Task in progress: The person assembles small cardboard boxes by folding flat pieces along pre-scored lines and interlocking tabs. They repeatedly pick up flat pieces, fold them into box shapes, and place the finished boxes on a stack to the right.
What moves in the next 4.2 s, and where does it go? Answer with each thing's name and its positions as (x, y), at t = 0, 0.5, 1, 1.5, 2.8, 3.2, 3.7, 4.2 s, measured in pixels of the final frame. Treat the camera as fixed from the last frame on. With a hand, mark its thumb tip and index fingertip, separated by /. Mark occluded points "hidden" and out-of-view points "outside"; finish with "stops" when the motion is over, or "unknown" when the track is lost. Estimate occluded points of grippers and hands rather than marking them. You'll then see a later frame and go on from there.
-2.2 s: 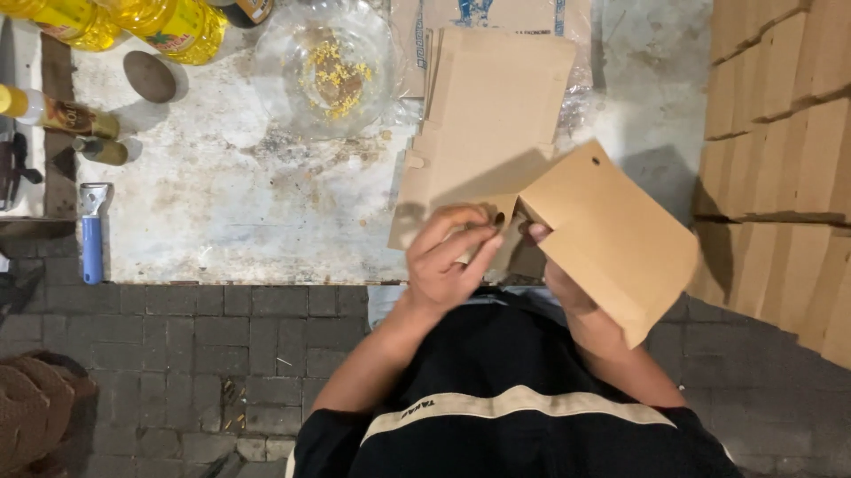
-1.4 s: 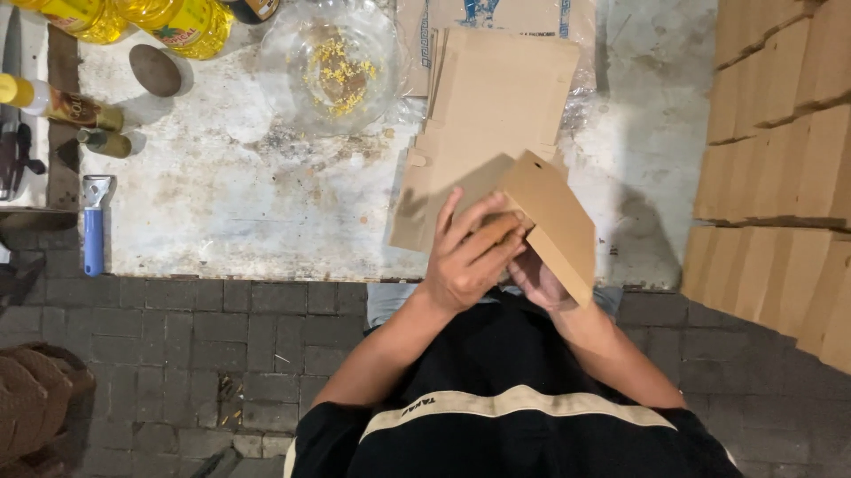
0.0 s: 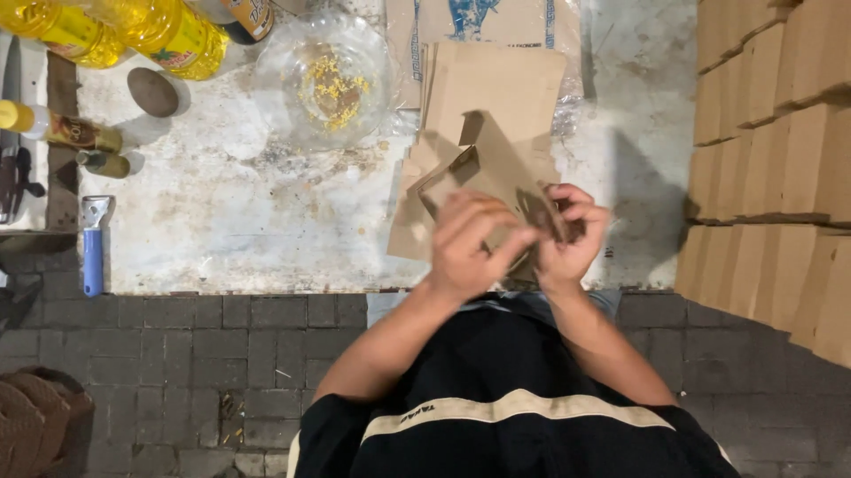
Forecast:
small brown cardboard box: (489, 179) (472, 187) (468, 188) (470, 189) (478, 194) (495, 213) (515, 197) (520, 189)
left hand: (540, 231)/(520, 227) (498, 230)/(503, 231) (512, 241)/(514, 238) (509, 241)/(513, 237) (501, 242)/(527, 229) (431, 182)/(429, 178) (489, 236)/(490, 233) (492, 237)/(490, 237)
right hand: (537, 212)/(564, 218) (521, 231)/(531, 227) (521, 241)/(530, 240) (519, 242)/(522, 238) (522, 230)/(542, 229) (583, 191)/(602, 183) (520, 227)/(531, 220) (508, 236)/(510, 234)

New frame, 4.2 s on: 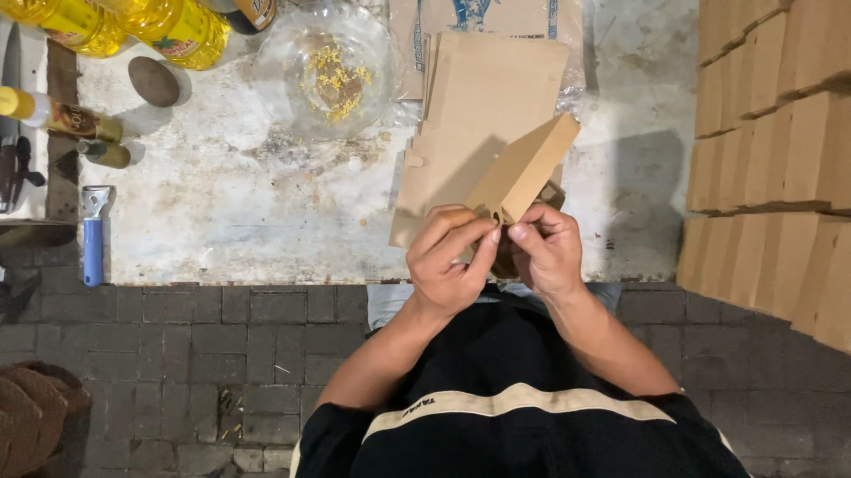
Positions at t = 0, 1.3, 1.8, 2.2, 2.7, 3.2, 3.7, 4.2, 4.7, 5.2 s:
small brown cardboard box: (524, 179) (505, 175) (470, 180) (458, 172) (456, 160) (479, 168) outside outside hidden hidden
brown cardboard box blank: (481, 130) (481, 130) (481, 130) (481, 130) (481, 130) (481, 130) (481, 130) (481, 130) (523, 122) (553, 126)
left hand: (498, 225)/(496, 224) (491, 223)/(493, 223) (419, 188)/(413, 196) (405, 199)/(404, 197) (434, 214)/(451, 192) (483, 222)/(487, 222) (491, 238)/(498, 217) (504, 266)/(511, 234) (506, 240)/(497, 248) (509, 251)/(526, 235)
right hand: (511, 228)/(513, 225) (505, 219)/(498, 199) (528, 205)/(546, 174) (481, 223)/(510, 182) (452, 236)/(470, 182) (487, 208)/(523, 163) outside (575, 114)/(583, 115) (571, 200)/(575, 187) (607, 207)/(552, 203)

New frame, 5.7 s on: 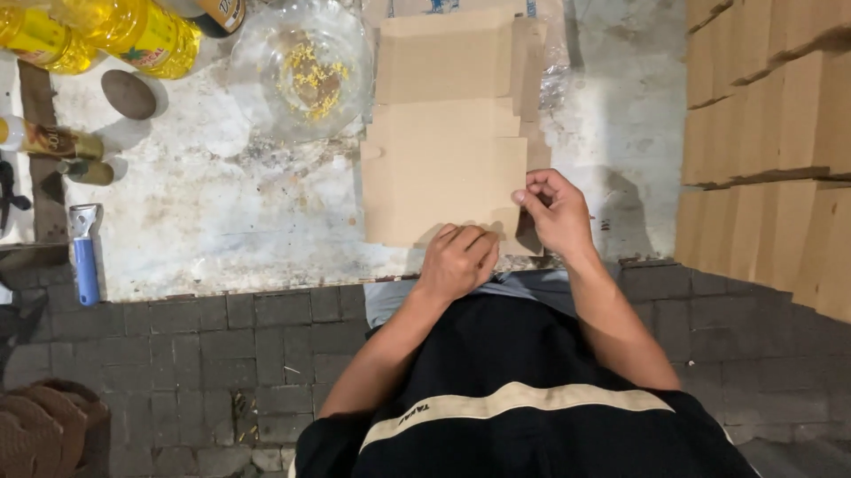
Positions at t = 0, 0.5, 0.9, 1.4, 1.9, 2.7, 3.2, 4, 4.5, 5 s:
brown cardboard box blank: (445, 133) (441, 129) (441, 129) (442, 115) (415, 121) (411, 124) (411, 108) (398, 112) (375, 164) (396, 161)
left hand: (498, 237)/(497, 240) (481, 227)/(479, 218) (492, 225)/(486, 206) (462, 215)/(462, 198) (440, 219)/(437, 237) (464, 224)/(443, 212) (466, 225)/(457, 217) (417, 248)/(406, 255) (405, 230)/(396, 235) (472, 171)/(465, 163)
right hand: (519, 194)/(525, 182) (496, 220)/(509, 207) (495, 223)/(503, 212) (521, 196)/(528, 200) (488, 258)/(487, 224) (479, 229)/(475, 218) (478, 232)/(477, 220) (496, 197)/(517, 132) (472, 207)/(459, 166) (500, 216)/(509, 180)

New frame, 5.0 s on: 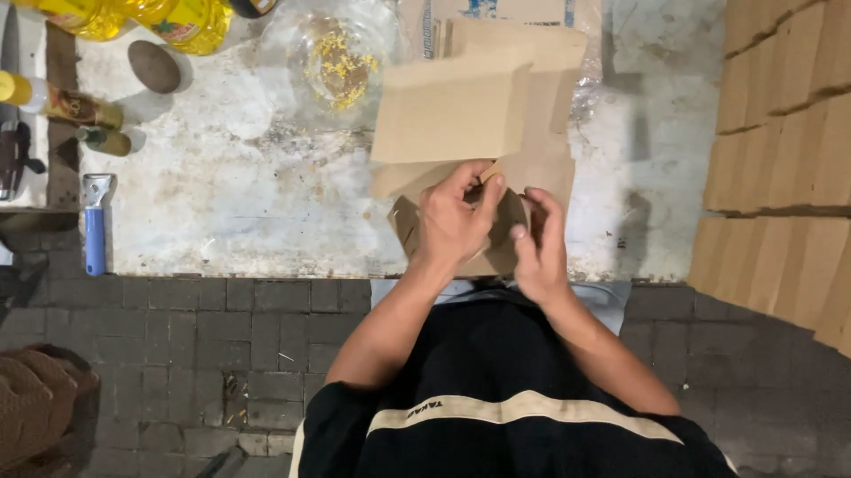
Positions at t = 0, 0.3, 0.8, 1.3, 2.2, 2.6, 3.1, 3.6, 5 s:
brown cardboard box blank: (449, 166) (443, 187) (433, 190) (445, 191) (572, 196) (567, 207) (561, 237) (574, 246) (528, 200)
left hand: (499, 179)/(493, 170) (482, 203)/(485, 199) (496, 222)/(498, 217) (494, 228)/(499, 216) (521, 232)/(518, 208) (516, 240)/(508, 222) (513, 229)/(510, 226) (538, 240)/(536, 217) (445, 202)/(462, 175)
right hand: (520, 226)/(532, 191) (511, 208)/(511, 216) (496, 213)/(500, 223) (494, 228)/(508, 213) (534, 230)/(547, 210) (547, 213)/(548, 222) (520, 233)/(525, 234) (566, 213)/(573, 214) (593, 199)/(560, 172)

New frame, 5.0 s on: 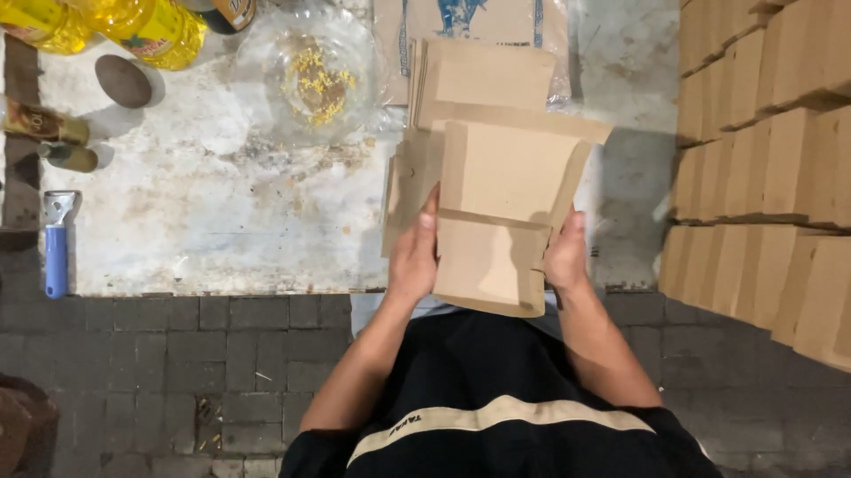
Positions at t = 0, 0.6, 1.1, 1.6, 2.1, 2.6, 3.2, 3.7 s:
brown cardboard box blank: (505, 212) (493, 180) (461, 186) (458, 184) (451, 190) (455, 188) (459, 185) (486, 206)
left hand: (424, 215)/(441, 188) (505, 228)/(485, 207) (482, 233)/(483, 225) (492, 241)/(491, 241) (498, 245)/(497, 249) (498, 247)/(501, 247) (494, 241)/(503, 233) outside
right hand: (566, 210)/(535, 185) (520, 214)/(573, 199) (512, 235)/(504, 221) (502, 246)/(511, 241) (502, 245)/(511, 239) (502, 254)/(510, 245) (493, 236)/(506, 227) (551, 200)/(566, 191)

